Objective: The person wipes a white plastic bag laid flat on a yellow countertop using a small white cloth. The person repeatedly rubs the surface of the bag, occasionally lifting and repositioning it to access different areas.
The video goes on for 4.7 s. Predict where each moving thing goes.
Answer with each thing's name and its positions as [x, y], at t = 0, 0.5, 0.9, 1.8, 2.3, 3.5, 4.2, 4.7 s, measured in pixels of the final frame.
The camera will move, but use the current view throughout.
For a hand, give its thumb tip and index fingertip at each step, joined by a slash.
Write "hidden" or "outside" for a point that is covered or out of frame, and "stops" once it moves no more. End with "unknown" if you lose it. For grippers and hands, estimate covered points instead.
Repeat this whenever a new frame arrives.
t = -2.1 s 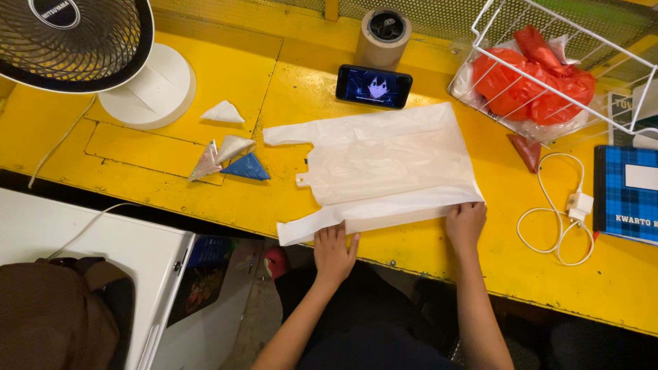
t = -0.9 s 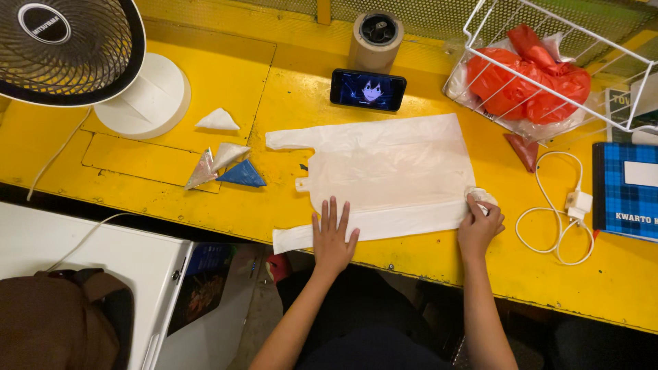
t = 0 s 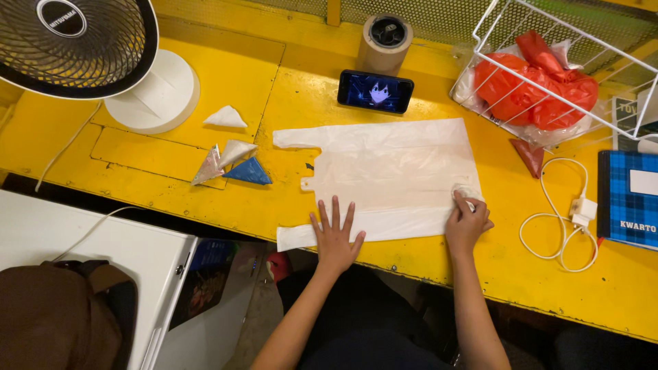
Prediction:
white plastic bag: [391, 181] [404, 196] [398, 199] [401, 200] [397, 198] [400, 221] stops
small white cloth: [464, 194] [397, 203] [381, 211] [420, 201] [438, 189] [420, 200] [410, 200] [422, 194]
left hand: [363, 232]/[351, 203] [360, 248]/[355, 213] [373, 219]/[368, 193] [374, 222]/[370, 196] [372, 220]/[366, 195] [370, 215]/[360, 188] stops
right hand: [456, 209]/[453, 195] [397, 222]/[394, 208] [378, 226]/[372, 214] [418, 221]/[414, 205] [435, 206]/[430, 190] [417, 213]/[414, 199] [408, 217]/[405, 204] [416, 208]/[413, 196]

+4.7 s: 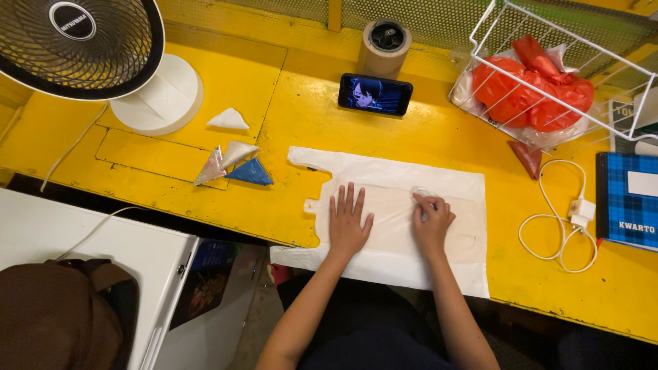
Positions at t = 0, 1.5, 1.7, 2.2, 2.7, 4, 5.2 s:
small white cloth: [423, 194] [438, 192] [460, 197] [406, 205] [410, 200] [392, 210] [407, 204]
right hand: [417, 208]/[413, 197] [435, 203]/[430, 192] [456, 209]/[452, 199] [405, 222]/[399, 212] [408, 214]/[402, 204] [388, 222]/[384, 216] [404, 214]/[400, 208]

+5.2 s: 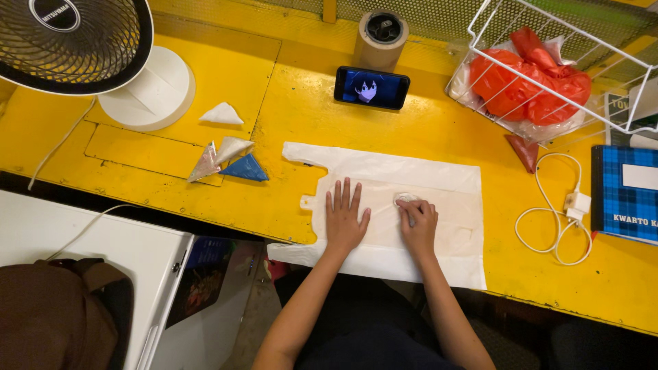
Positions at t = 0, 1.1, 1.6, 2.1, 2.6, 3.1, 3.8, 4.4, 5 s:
white plastic bag: hidden [398, 216] [398, 217] [399, 218] [398, 217] [388, 232] [382, 233] [397, 169] [408, 231]
small white cloth: [405, 199] [425, 196] [434, 196] [406, 205] [412, 205] [457, 195] [443, 195] [559, 195] [499, 244]
right hand: [402, 209]/[398, 203] [421, 206]/[418, 199] [428, 205]/[426, 200] [404, 219]/[400, 211] [407, 217]/[404, 211] [454, 202]/[456, 198] [440, 199]/[442, 198] [540, 199]/[542, 200] [505, 252]/[498, 251]

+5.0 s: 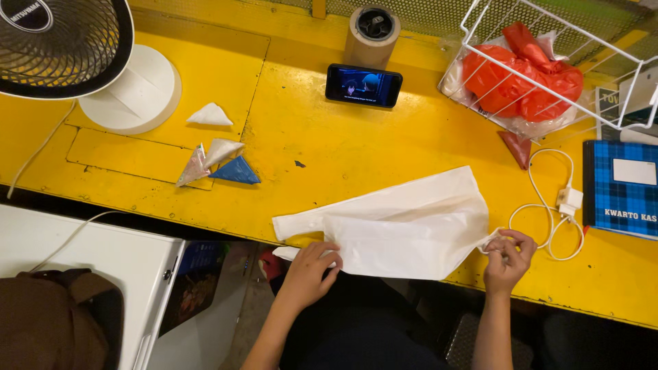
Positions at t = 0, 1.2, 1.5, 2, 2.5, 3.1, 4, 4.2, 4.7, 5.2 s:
white plastic bag: [401, 231] [403, 199] [404, 196] [404, 197] [403, 196] [401, 201] [400, 194] [399, 198] [398, 203] [399, 204]
small white cloth: [491, 243] [424, 177] [398, 184] [390, 213] [493, 220] [341, 223] [482, 215] [475, 213] [368, 206] [427, 199]
left hand: [335, 271]/[335, 266] [363, 249]/[363, 226] [363, 240]/[360, 229] [364, 231]/[354, 202] [368, 233]/[353, 200] [322, 218]/[319, 193] [347, 224]/[334, 197] [348, 230]/[335, 201] [360, 218]/[352, 190] [360, 218]/[352, 191]
right hand: [497, 250]/[490, 249] [428, 178]/[428, 177] [400, 197]/[398, 192] [389, 234]/[382, 221] [482, 235]/[481, 218] [342, 244]/[334, 228] [474, 227]/[474, 216] [472, 226]/[472, 213] [364, 220]/[358, 204] [424, 216]/[421, 200]

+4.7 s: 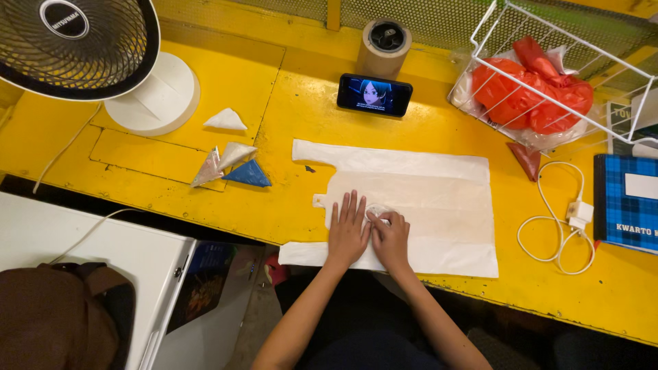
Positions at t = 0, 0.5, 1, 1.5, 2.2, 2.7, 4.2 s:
white plastic bag: [408, 211] [409, 211] [407, 215] [411, 234] [410, 233] [411, 235] [407, 244]
small white cloth: [378, 213] [438, 207] [486, 216] [377, 208] [448, 202] [490, 213] [470, 201]
right hand: [374, 226]/[369, 210] [434, 224]/[431, 208] [480, 226]/[480, 214] [370, 222]/[369, 211] [442, 213]/[440, 204] [481, 221]/[482, 213] [464, 209]/[461, 203]

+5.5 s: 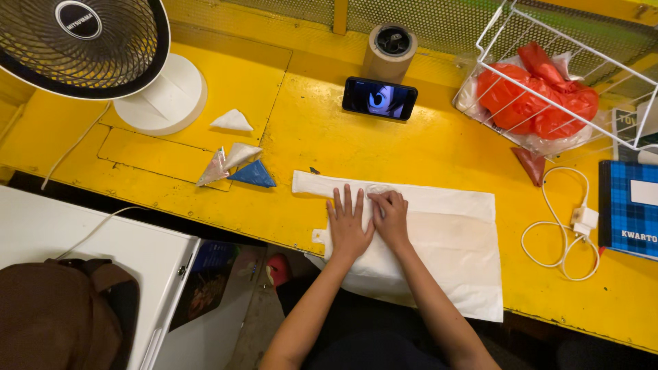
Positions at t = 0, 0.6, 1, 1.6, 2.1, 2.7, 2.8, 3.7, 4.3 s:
white plastic bag: [413, 245] [413, 244] [413, 243] [414, 244] [413, 244] [413, 245] [413, 245] [409, 242] [407, 208]
small white cloth: [378, 191] [432, 185] [471, 191] [494, 194] [459, 193] [395, 202] [403, 201] [444, 208] [409, 188]
left hand: [373, 219]/[360, 189] [374, 216]/[360, 188] [374, 216]/[361, 188] [375, 216]/[361, 188] [375, 217]/[361, 189] [374, 217]/[361, 189] [374, 217]/[361, 189] [371, 212]/[358, 185] [381, 231]/[374, 202]
right hand: [374, 204]/[370, 196] [426, 195]/[423, 188] [464, 198]/[463, 191] [486, 200]/[487, 192] [455, 204]/[456, 197] [386, 218]/[381, 210] [393, 217]/[388, 208] [440, 221]/[440, 211] [400, 203]/[396, 195]

